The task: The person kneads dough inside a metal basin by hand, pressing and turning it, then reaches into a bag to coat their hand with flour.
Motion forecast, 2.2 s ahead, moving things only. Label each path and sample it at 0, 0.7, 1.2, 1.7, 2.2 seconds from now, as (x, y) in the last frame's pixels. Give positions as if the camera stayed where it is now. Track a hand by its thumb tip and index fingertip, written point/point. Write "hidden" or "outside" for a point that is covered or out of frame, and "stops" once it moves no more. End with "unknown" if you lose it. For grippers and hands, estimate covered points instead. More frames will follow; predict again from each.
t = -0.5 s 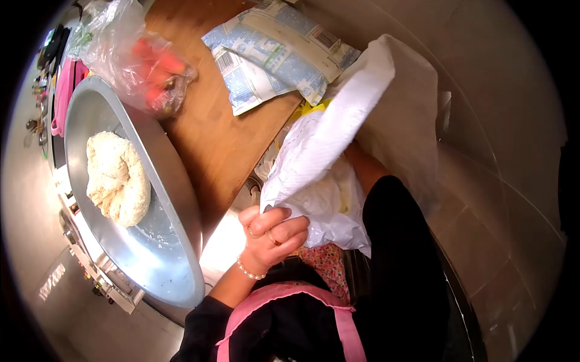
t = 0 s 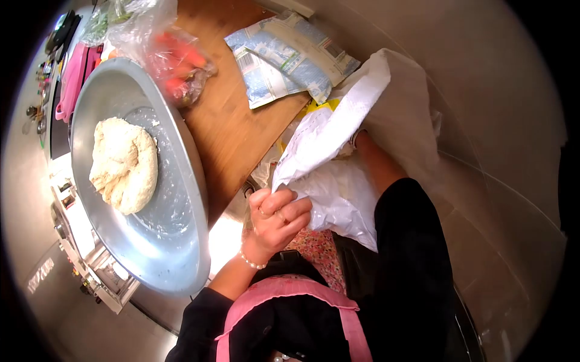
white flour bag: (352, 152) (336, 183) stops
left hand: (301, 219)/(305, 217) (247, 353)/(236, 357) (136, 307)/(137, 316) (110, 278)/(110, 284) (117, 276)/(114, 279)
right hand: (326, 132)/(330, 116) (357, 138)/(347, 126) (413, 140)/(405, 130) (116, 165)/(130, 159) (107, 174)/(107, 162)

